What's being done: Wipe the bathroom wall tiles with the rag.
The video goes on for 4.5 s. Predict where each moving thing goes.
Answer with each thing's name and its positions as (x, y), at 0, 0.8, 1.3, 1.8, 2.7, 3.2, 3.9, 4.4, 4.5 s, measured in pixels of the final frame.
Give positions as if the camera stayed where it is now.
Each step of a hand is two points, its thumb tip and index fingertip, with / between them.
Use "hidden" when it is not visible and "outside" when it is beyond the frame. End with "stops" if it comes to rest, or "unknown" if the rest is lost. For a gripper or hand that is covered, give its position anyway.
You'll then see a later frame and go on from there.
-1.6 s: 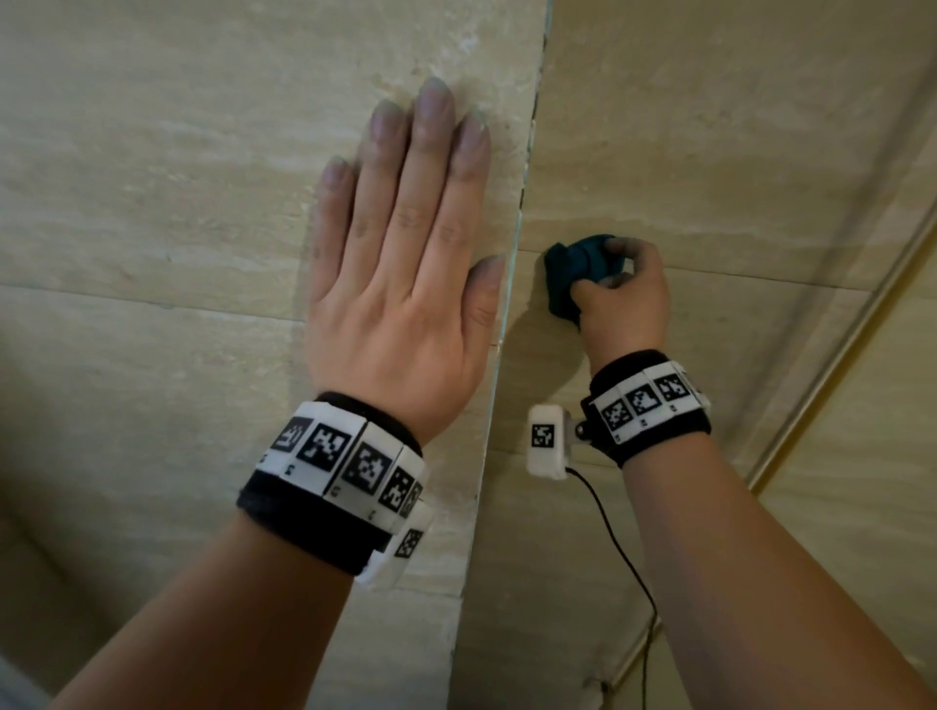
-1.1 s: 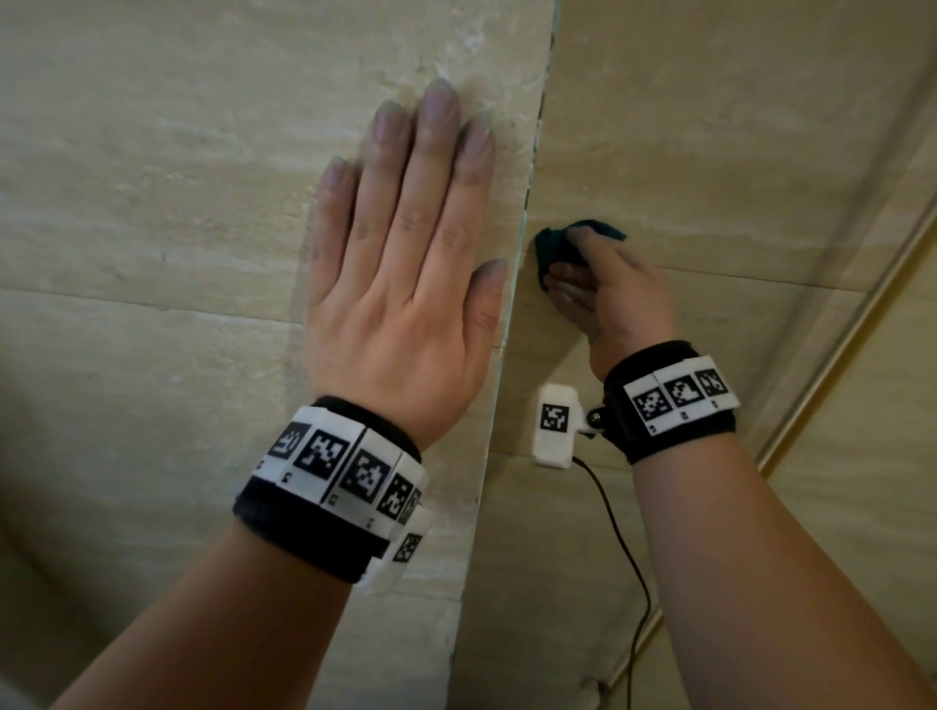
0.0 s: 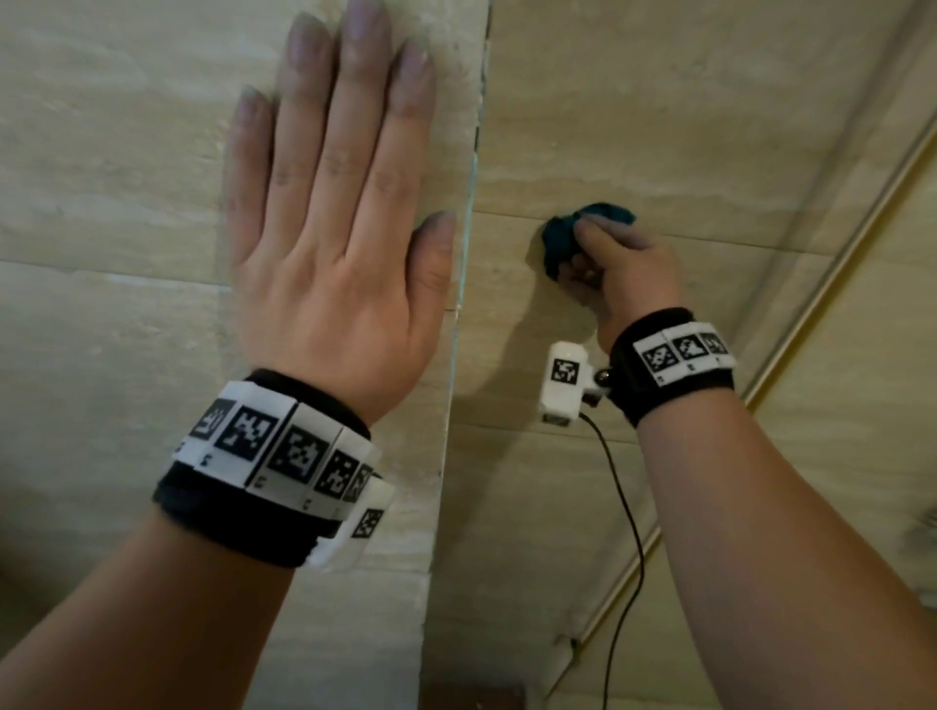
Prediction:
teal cleaning rag: (580, 237) (621, 253) (625, 313) (603, 374) (620, 402) (699, 331) (718, 361) (707, 388) (683, 385)
left hand: (420, 202)/(370, 65) (419, 205)/(369, 70) (416, 204)/(366, 75) (468, 283)/(384, 175) (433, 339)/(414, 268) (434, 344)/(410, 273) stops
right hand: (579, 233)/(581, 224) (602, 316)/(605, 255) (565, 356)/(615, 309) (546, 419)/(594, 370) (539, 416)/(613, 386) (618, 356)/(702, 322) (642, 384)/(721, 349) (629, 389)/(710, 372) (601, 397)/(679, 367)

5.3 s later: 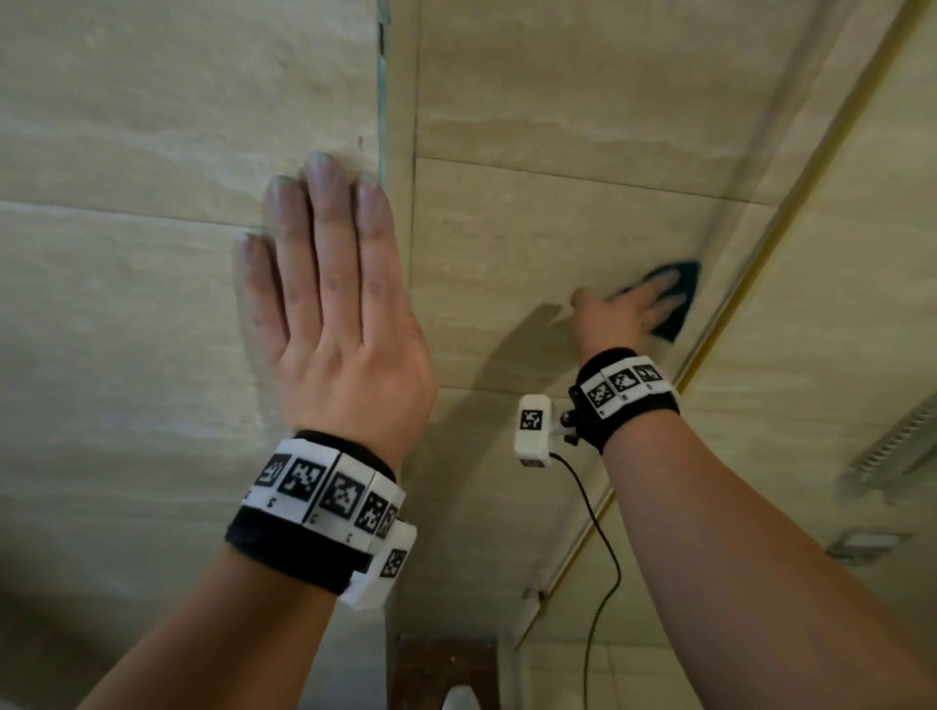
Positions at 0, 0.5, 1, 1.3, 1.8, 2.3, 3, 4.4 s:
teal cleaning rag: (666, 297) (692, 292) (748, 199) (681, 338) (517, 238) (464, 302) (479, 374) (624, 393)
left hand: (370, 290)/(335, 204) (371, 294)/(337, 207) (373, 295)/(338, 209) (369, 295)/(338, 211) (369, 298)/(332, 213) (371, 299)/(338, 216) (369, 301)/(338, 226) (363, 302)/(335, 224)
right hand: (580, 299)/(667, 273) (631, 303)/(693, 285) (673, 201)/(739, 192) (616, 309)/(664, 298) (463, 294)/(494, 235) (460, 357)/(445, 300) (487, 434)/(465, 373) (567, 378)/(632, 383)

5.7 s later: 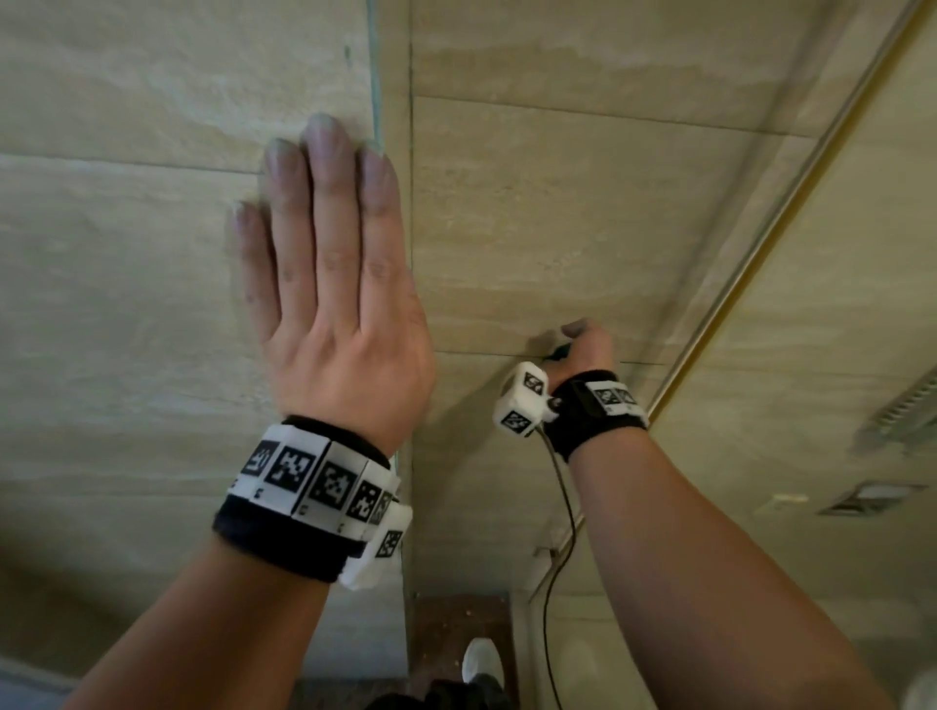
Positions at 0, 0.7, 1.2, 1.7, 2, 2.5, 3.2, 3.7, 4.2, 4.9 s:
teal cleaning rag: (561, 353) (727, 260) (792, 93) (678, 298) (629, 340) (610, 361) (604, 373) (595, 400) (590, 402) (628, 402)
left hand: (360, 267)/(331, 175) (370, 270)/(336, 167) (373, 270)/(340, 166) (458, 439)/(483, 356) (484, 454)/(491, 384) (520, 440)/(485, 373) (492, 411)/(447, 381) (483, 417)/(438, 391) (472, 429)/(441, 391) (471, 428)/(442, 393)
right hand: (560, 329)/(566, 341) (665, 264)/(736, 241) (706, 178)/(788, 80) (614, 336)/(675, 282) (572, 382)/(623, 329) (564, 412)/(603, 352) (576, 389)/(597, 360) (566, 416)/(592, 385) (568, 419)/(584, 389) (599, 410)/(627, 385)

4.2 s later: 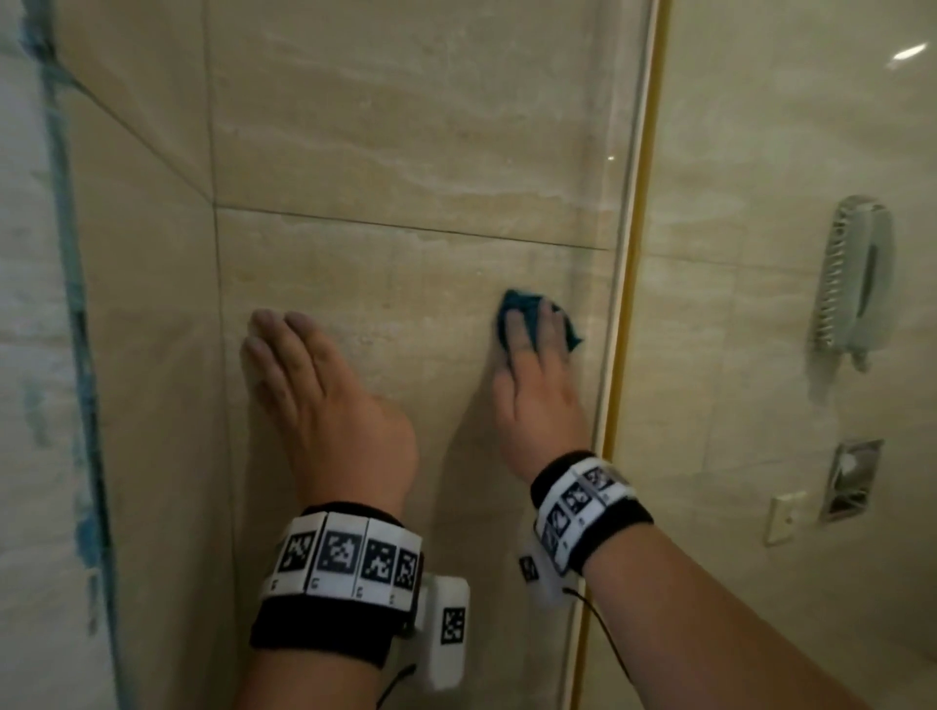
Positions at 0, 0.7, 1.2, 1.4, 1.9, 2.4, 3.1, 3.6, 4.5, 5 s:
teal cleaning rag: (534, 322) (583, 312) (580, 268) (519, 253) (315, 323) (572, 358) (573, 395) (304, 316) (519, 472) (357, 330)
left hand: (356, 404)/(285, 320) (353, 407)/(287, 320) (353, 409)/(287, 317) (344, 414)/(270, 329) (317, 443)/(256, 375) (321, 475)/(255, 394) (314, 492)/(261, 405) (304, 542)/(253, 477) (318, 583)/(264, 493) (323, 577)/(268, 489)
right hand: (511, 361)/(519, 312) (549, 338)/(571, 296) (548, 291)/(557, 249) (482, 283)/(489, 234) (315, 386)/(277, 339) (539, 374)/(540, 345) (527, 402)/(546, 365) (286, 385)/(259, 324) (488, 505)/(499, 449) (350, 396)/(328, 340)

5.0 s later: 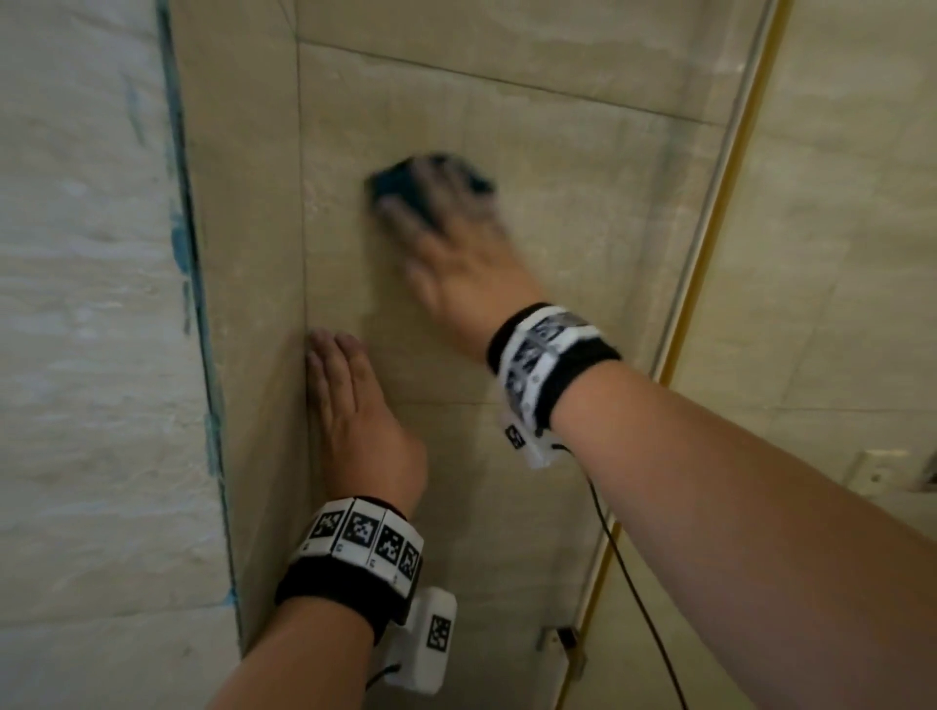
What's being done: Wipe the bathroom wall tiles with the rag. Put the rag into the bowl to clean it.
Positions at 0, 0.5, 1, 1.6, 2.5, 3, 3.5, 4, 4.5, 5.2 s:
teal cleaning rag: (425, 190) (636, 155) (641, 217) (555, 352) (482, 648) (482, 636) (495, 629) hidden hidden hidden
left hand: (379, 427)/(336, 341) (404, 368)/(345, 284) (416, 363)/(350, 280) (418, 392)/(365, 300) (465, 610)/(463, 606) (463, 563)/(453, 574) (462, 511)/(454, 518) (563, 182)/(478, 233) unknown
right hand: (414, 257)/(397, 201) (574, 189)/(591, 144) (605, 236)/(632, 183) (554, 403)/(530, 340) (510, 622)/(492, 614) (514, 608)/(490, 613) (564, 566)/(522, 602) unknown

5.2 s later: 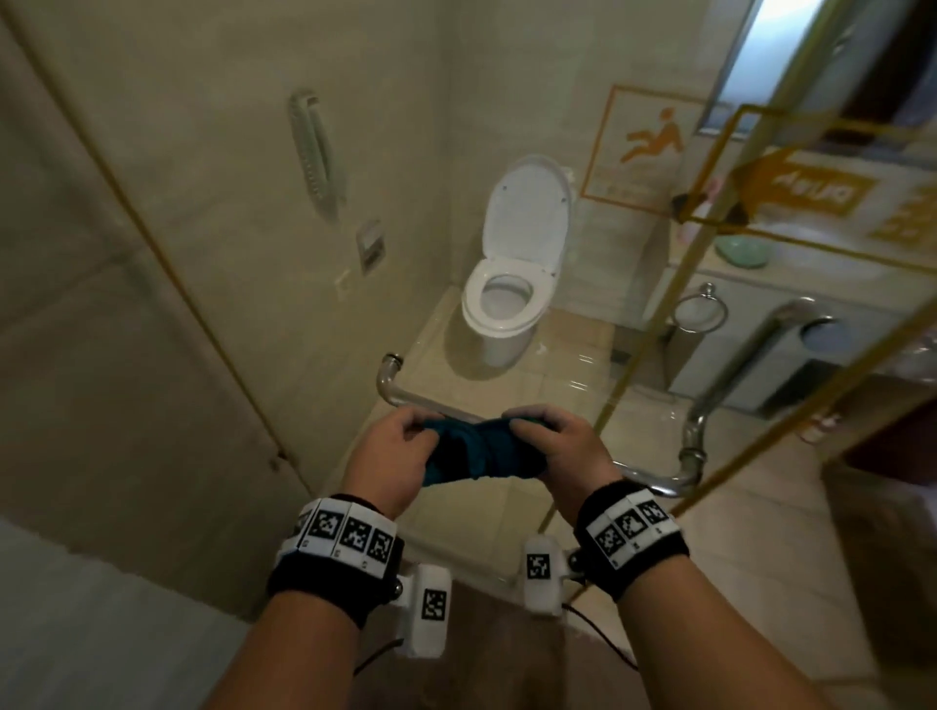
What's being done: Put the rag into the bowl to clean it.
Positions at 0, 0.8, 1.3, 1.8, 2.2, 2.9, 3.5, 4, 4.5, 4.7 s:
teal cleaning rag: (483, 449) (840, 580) outside outside outside outside (915, 291) (834, 234) (805, 231) (796, 212)
left hand: (433, 435)/(448, 426) (820, 564)/(785, 541) outside (922, 435)/(932, 441) outside outside (868, 267)/(868, 269) (826, 223)/(829, 228) (797, 215)/(791, 217) (796, 206)/(783, 208)
right hand: (515, 426)/(508, 422) (913, 553)/(904, 548) outside outside outside outside outside (847, 221)/(843, 221) (817, 221)/(806, 221) (801, 207)/(791, 207)

